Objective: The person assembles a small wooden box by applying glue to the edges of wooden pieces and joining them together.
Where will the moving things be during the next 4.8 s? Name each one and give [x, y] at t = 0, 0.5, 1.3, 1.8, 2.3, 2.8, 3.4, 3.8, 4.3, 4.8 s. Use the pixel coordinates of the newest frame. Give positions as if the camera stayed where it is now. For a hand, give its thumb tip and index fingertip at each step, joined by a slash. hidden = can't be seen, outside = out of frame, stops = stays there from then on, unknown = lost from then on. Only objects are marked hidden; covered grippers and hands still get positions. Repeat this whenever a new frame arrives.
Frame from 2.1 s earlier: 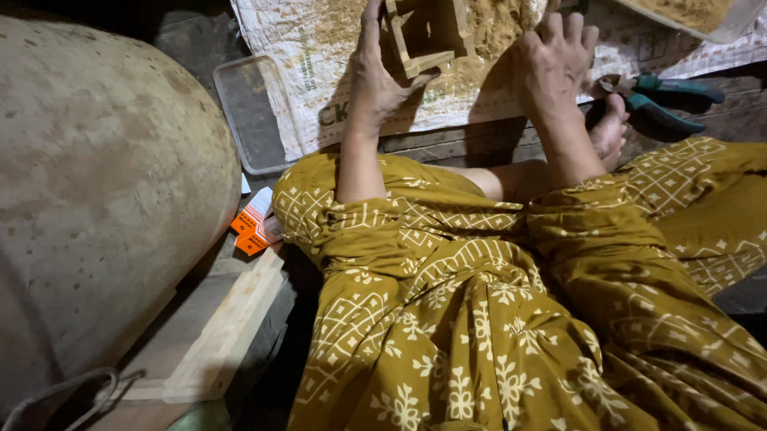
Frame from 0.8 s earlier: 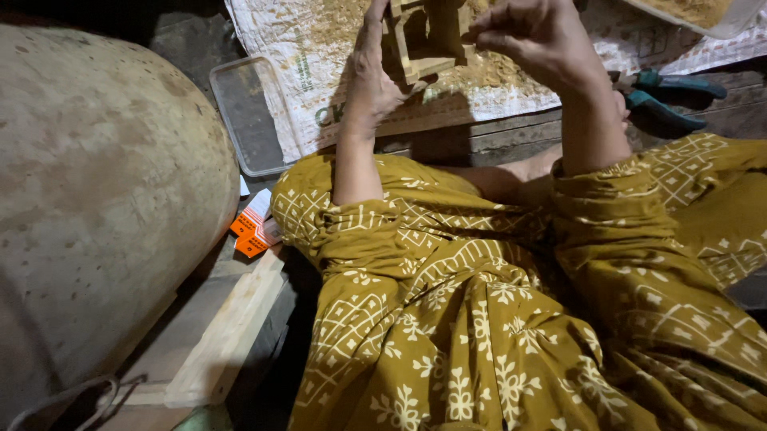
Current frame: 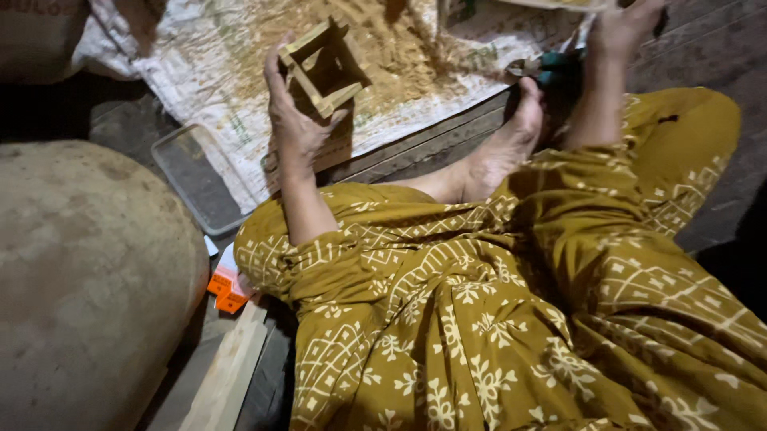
small slatted wooden box: [325, 68] [328, 64] [337, 62] stops
small white glue bottle: hidden hidden [410, 85] [403, 88] [400, 90] [400, 92] [413, 65] [378, 42] [370, 46] [391, 35]
right hand: outside outside [412, 83]/[410, 71] [403, 83]/[404, 76] [400, 82]/[398, 78] [401, 84]/[398, 80] [410, 59]/[413, 53] [368, 35]/[380, 29] [362, 44]/[372, 31] [386, 29]/[392, 22]

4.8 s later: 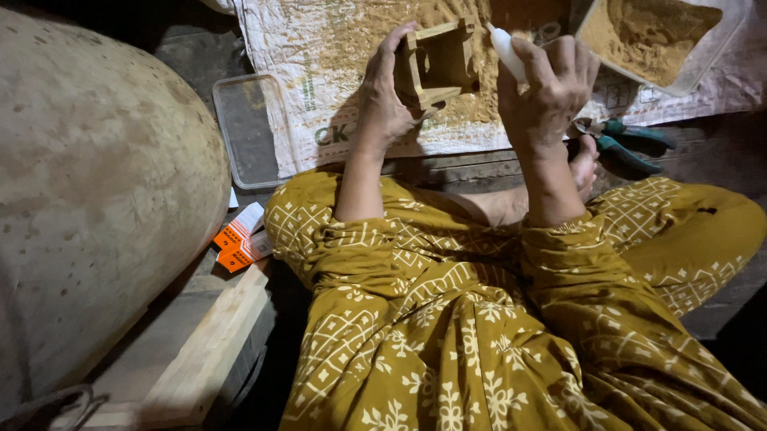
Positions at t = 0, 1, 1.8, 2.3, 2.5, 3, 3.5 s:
small slatted wooden box: [440, 62] [443, 76] [436, 74] [428, 72] [428, 71] [426, 72] [418, 60]
small white glue bottle: [508, 54] [465, 72] [485, 78] [469, 116] [458, 117] [458, 116] [520, 114]
left hand: [450, 96]/[405, 28] [422, 81]/[423, 34] [452, 96]/[417, 33] [452, 93]/[399, 28] [410, 85]/[402, 28] [435, 87]/[401, 28] [453, 87]/[390, 24]
right hand: [506, 47]/[515, 43] [462, 66]/[467, 58] [466, 77]/[487, 62] [462, 114]/[473, 103] [449, 112]/[460, 103] [449, 112]/[458, 104] [510, 120]/[528, 108]

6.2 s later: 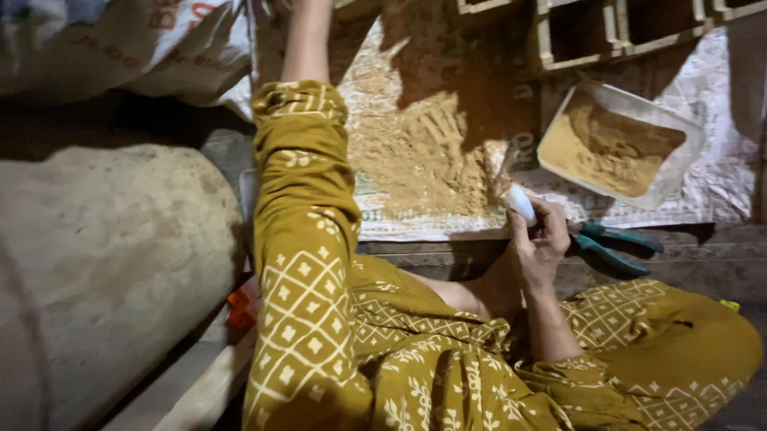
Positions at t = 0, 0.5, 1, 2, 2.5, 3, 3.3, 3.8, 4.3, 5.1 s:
small white glue bottle: [521, 204] [560, 200] [604, 208] [640, 188] [617, 203] stops
small slatted wooden box: [578, 31] [578, 31] [481, 101] [341, 201] [317, 187] [354, 196] [391, 205] [383, 217] [385, 219] [391, 211]
right hand: [516, 210]/[528, 198] [556, 207]/[573, 199] [600, 211]/[619, 209] [634, 203]/[671, 186] [478, 197]/[480, 180] [462, 173]/[467, 175] [476, 163]/[479, 160] [470, 172]/[472, 173] [466, 181]/[469, 180] [443, 194]/[447, 187]

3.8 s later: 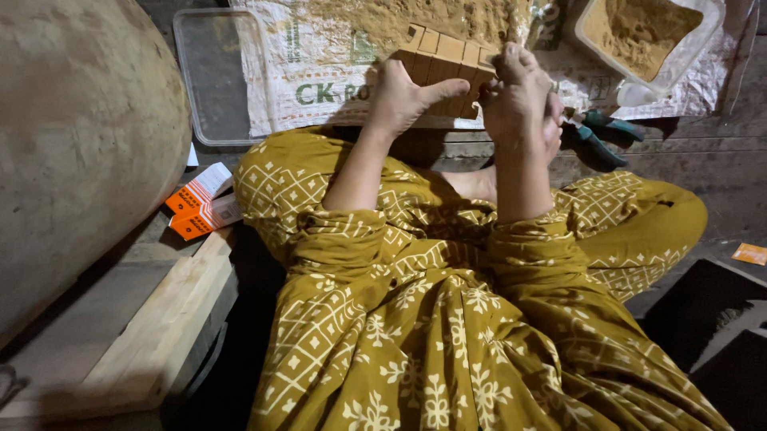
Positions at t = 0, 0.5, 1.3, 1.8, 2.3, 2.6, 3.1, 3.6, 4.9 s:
small slatted wooden box: [448, 72] [461, 69] [456, 65] [458, 63] [459, 61] [461, 59] [461, 61] stops
left hand: [464, 86]/[411, 95] [435, 61]/[413, 49] [448, 85]/[406, 55] [445, 87]/[403, 54] [444, 84]/[407, 54] [445, 81]/[421, 76] [445, 81]/[422, 71] [446, 83]/[415, 79] [451, 97]/[403, 54]
right hand: [511, 46]/[508, 51] [526, 45]/[523, 47] [491, 64]/[498, 55] [486, 63]/[498, 48] [484, 58]/[495, 46] [487, 58]/[495, 42] [508, 59]/[506, 49] [493, 50]/[501, 56] [501, 48]/[505, 54]

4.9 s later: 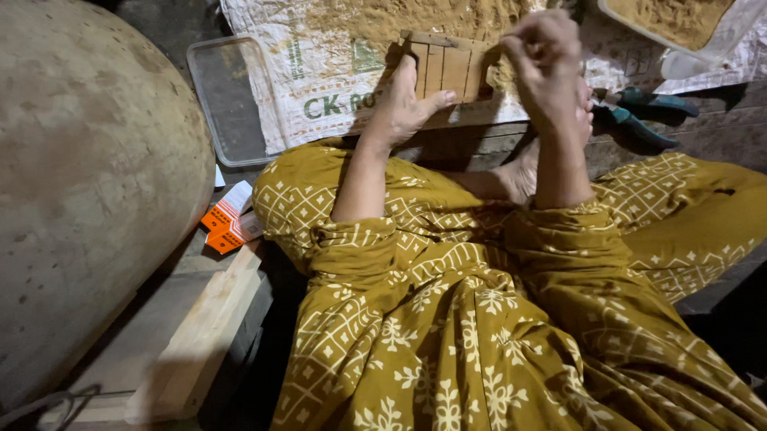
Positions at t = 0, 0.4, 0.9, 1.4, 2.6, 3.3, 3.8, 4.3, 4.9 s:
left hand: [456, 98]/[407, 56] [454, 96]/[414, 57] [456, 90]/[427, 67] [433, 61]/[417, 90] [409, 60]/[416, 87] [410, 63]/[429, 80] [422, 59]/[450, 56] [413, 65]/[428, 82] [414, 63]/[434, 46]
right hand: [508, 38]/[513, 45] [455, 43]/[473, 30] [519, 52]/[505, 49] [495, 38]/[503, 44] [529, 55]/[514, 59] [478, 43]/[474, 45] [427, 45]/[442, 26] [521, 33]/[510, 33] unknown

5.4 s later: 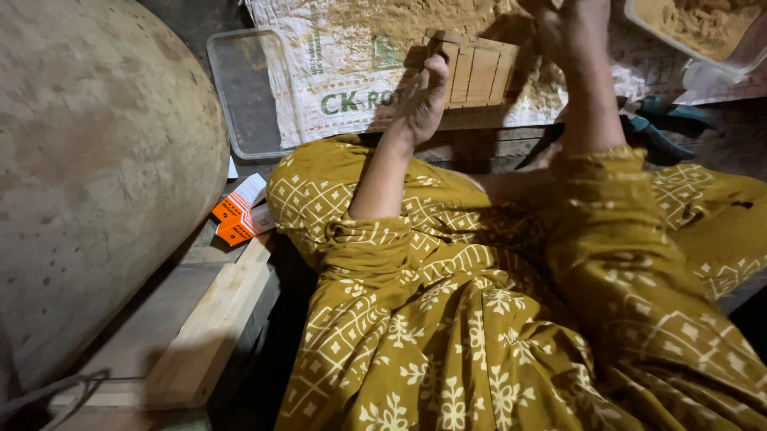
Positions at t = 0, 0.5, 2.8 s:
left hand: [438, 61]/[448, 80] [445, 62]/[451, 52] [437, 63]/[452, 53]
right hand: outside [450, 36]/[468, 22] [438, 37]/[457, 10]

